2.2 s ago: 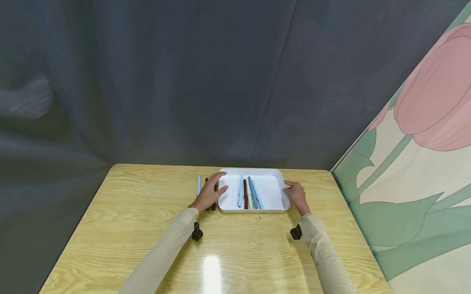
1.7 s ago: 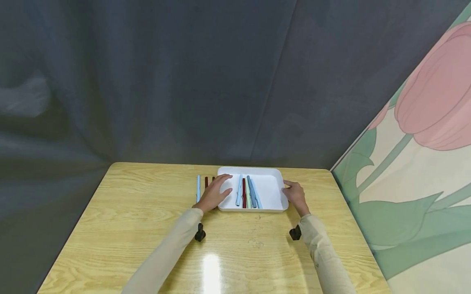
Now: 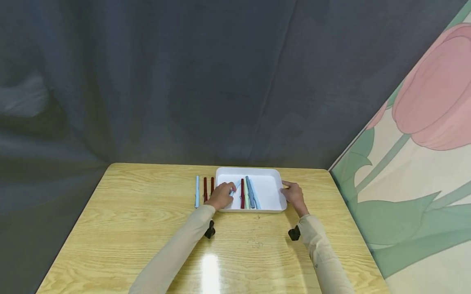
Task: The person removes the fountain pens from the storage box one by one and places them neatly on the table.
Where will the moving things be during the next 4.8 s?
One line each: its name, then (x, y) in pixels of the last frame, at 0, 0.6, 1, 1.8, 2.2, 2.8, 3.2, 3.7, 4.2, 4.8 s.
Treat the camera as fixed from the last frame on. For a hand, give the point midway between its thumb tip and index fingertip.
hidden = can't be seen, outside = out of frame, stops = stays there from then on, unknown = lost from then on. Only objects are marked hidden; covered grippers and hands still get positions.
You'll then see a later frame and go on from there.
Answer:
light blue fountain pen: (234, 189) (234, 190) (232, 187) (210, 182) (199, 184) (191, 186) (189, 188) stops
left hand: (239, 194) (241, 186) (239, 183) (216, 179) (206, 181) (197, 183) (195, 186) stops

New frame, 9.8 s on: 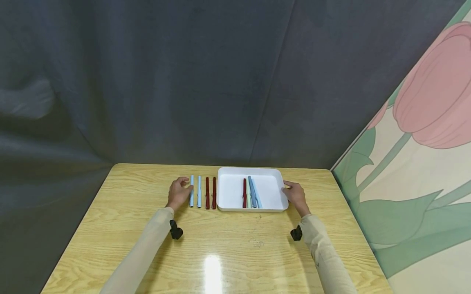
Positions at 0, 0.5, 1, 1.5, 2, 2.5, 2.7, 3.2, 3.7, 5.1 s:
left hand: (196, 183) (198, 181) (201, 179) (203, 177) (204, 176) (208, 175) (210, 174) (216, 173) (223, 173) (238, 179)

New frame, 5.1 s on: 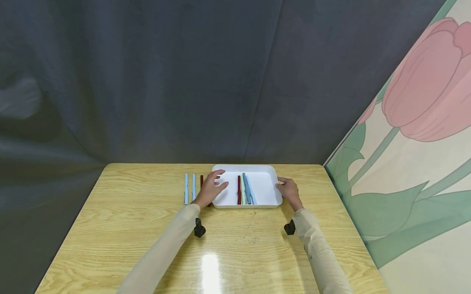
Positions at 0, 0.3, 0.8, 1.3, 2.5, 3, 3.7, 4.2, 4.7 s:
dark red fountain pen: (239, 190) (239, 190) (239, 190) (239, 190) (229, 192) (228, 189) (229, 189) (231, 186) (229, 182)
left hand: (232, 177) (235, 179) (241, 184) (245, 188) (238, 195) (234, 189) (236, 191) (238, 188) (237, 183)

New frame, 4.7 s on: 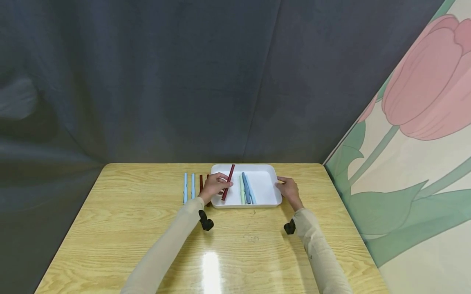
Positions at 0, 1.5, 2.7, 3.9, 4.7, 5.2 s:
dark red fountain pen: (228, 182) (203, 178) (178, 186) stops
left hand: (236, 183) (210, 175) (186, 184) (185, 187) (189, 177) (194, 173)

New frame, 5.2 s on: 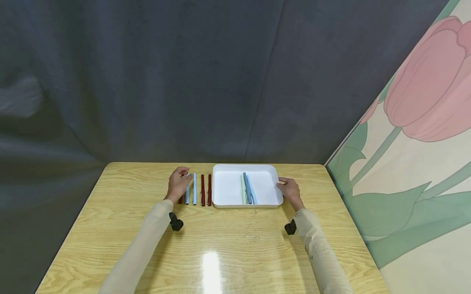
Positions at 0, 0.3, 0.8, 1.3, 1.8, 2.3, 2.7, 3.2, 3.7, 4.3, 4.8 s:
pale green fountain pen: (244, 189) (244, 189) (244, 189) (244, 189) (244, 189) (244, 189) (244, 189) (244, 189) (241, 190) (231, 189) (229, 190)
left hand: (196, 172) (200, 171) (209, 170) (218, 172) (226, 176) (236, 180) (242, 184) (248, 190) (248, 194) (238, 196) (235, 190)

